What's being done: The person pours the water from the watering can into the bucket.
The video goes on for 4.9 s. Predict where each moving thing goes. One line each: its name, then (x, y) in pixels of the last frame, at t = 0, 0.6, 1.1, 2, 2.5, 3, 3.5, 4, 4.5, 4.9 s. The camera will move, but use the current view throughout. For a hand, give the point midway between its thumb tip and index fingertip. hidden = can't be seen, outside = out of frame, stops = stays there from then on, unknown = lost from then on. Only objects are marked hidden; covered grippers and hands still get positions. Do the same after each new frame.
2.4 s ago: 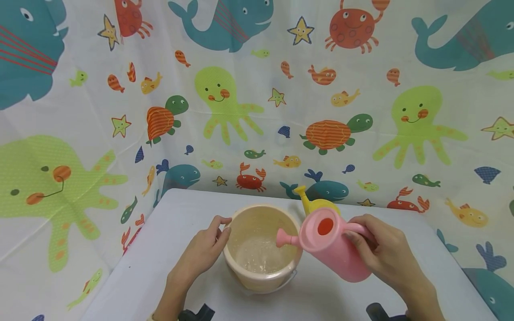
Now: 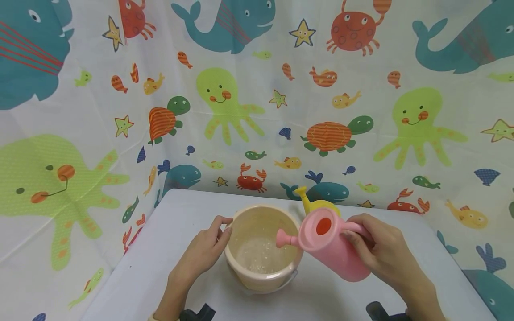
right hand: (341, 234) (341, 235) (341, 234) (341, 235) (341, 235) (340, 236) (339, 236) (345, 237) (351, 239) (354, 240)

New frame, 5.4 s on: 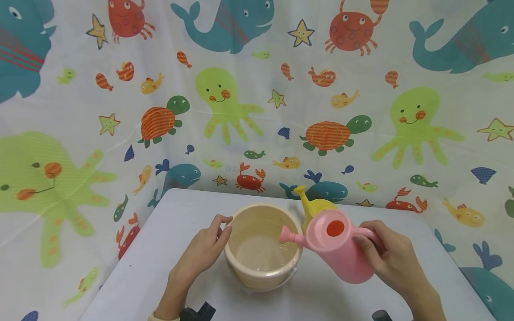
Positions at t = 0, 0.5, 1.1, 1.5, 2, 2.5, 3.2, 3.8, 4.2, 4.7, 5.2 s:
pink watering can: (341, 246) (340, 244) (336, 244) (336, 244) (331, 238) (332, 234) stops
right hand: (354, 237) (352, 235) (344, 235) (342, 233) (337, 228) (335, 225) (334, 224) stops

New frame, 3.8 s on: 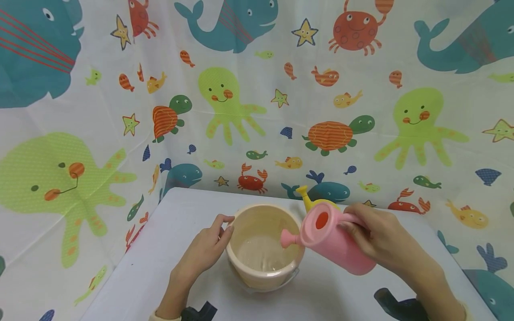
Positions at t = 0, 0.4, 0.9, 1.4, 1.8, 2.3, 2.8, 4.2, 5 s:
right hand: (337, 229) (337, 229) (337, 228) (335, 228) (336, 228) (335, 229) (336, 229) (342, 230) (352, 234)

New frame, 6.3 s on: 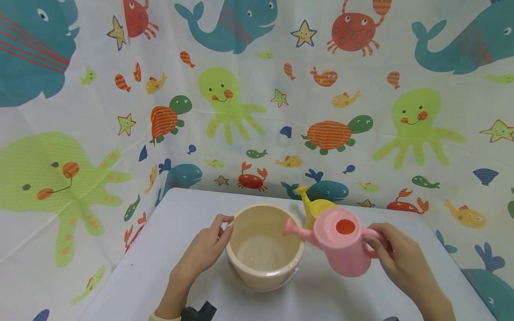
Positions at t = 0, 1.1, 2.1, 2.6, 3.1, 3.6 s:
pink watering can: (344, 242) (363, 246) (380, 242) stops
right hand: (362, 236) (388, 244) (407, 248) (411, 251) (409, 252) (407, 253)

